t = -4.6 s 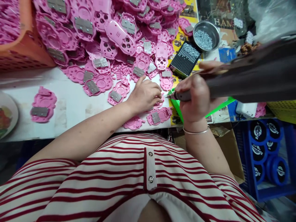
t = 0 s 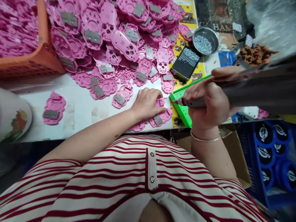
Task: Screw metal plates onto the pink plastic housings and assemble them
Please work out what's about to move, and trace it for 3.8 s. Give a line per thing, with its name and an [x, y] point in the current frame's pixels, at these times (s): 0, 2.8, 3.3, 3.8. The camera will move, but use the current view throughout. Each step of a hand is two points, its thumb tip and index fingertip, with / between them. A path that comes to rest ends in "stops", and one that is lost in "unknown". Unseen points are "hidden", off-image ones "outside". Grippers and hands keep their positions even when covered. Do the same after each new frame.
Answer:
grey electric screwdriver: [238, 93] hidden [222, 123] [253, 131]
pink housing with metal plate: [123, 96] [123, 96] [123, 89] [158, 111]
left hand: [165, 108]/[160, 97] [89, 153]/[86, 149] [134, 98]/[126, 93] [159, 116]/[158, 106]

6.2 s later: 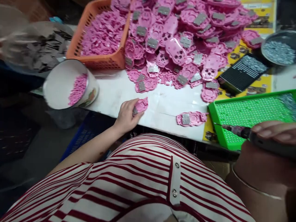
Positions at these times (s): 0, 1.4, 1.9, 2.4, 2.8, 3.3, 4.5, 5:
grey electric screwdriver: [273, 141] hidden hidden hidden outside outside outside outside
pink housing with metal plate: [191, 118] [194, 122] [194, 121] [197, 125] [198, 125] [197, 123] stops
pink housing with metal plate: [140, 106] [179, 96] stops
left hand: [142, 112]/[139, 99] [201, 126]/[201, 121] [200, 125]/[200, 121] [201, 129]/[200, 124] [201, 128]/[200, 124] [199, 128]/[205, 113] [199, 127]/[207, 108] [199, 127]/[207, 109]

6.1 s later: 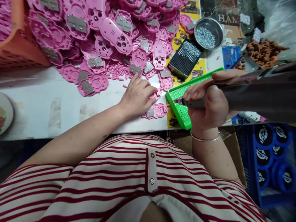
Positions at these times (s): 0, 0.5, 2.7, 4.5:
grey electric screwdriver: [240, 97] [249, 97] [254, 82] [228, 75]
pink housing with metal plate: [150, 94] [153, 99] [156, 96] [155, 97]
left hand: [155, 97]/[156, 92] [158, 101]/[158, 95] [162, 98]/[161, 92] [162, 99]/[161, 87]
right hand: [211, 89]/[214, 74] [220, 88]/[224, 79] [212, 77]/[212, 62] [188, 75]/[185, 64]

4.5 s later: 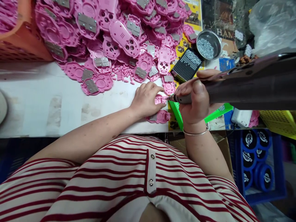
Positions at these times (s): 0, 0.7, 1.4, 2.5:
grey electric screwdriver: [231, 89] [234, 97] [229, 96] [237, 84]
left hand: [164, 103]/[163, 91] [166, 104]/[162, 103] [166, 108]/[165, 96] [164, 107]/[163, 96]
right hand: [196, 86]/[193, 75] [216, 88]/[218, 80] [201, 87]/[198, 79] [206, 78]/[212, 67]

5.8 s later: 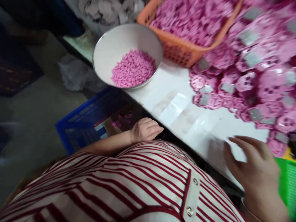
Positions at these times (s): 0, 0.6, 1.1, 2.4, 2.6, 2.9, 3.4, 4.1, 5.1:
pink housing with metal plate: [209, 101] [210, 110] [200, 119] [200, 134] [199, 134] [202, 138] [202, 136] [202, 132] [207, 142]
pink housing with metal plate: [203, 84] [202, 95] [200, 101] [187, 107] [190, 106] [195, 109] [191, 112] [191, 110] [188, 110]
left hand: [159, 129]/[160, 129] [204, 115]/[209, 102] [197, 126]/[196, 110] [184, 101]/[197, 92] [196, 113]/[196, 97] [203, 135]/[205, 112] [198, 151]/[205, 136] [201, 149]/[207, 133] [205, 156]/[209, 140]
right hand: [220, 143]/[225, 137] [212, 120]/[211, 112] [222, 126]/[223, 113] [211, 123]/[208, 121] [199, 139]/[201, 126] [221, 128]/[225, 112] [281, 103]/[264, 93] [239, 126]/[232, 121] [218, 125]/[217, 131]

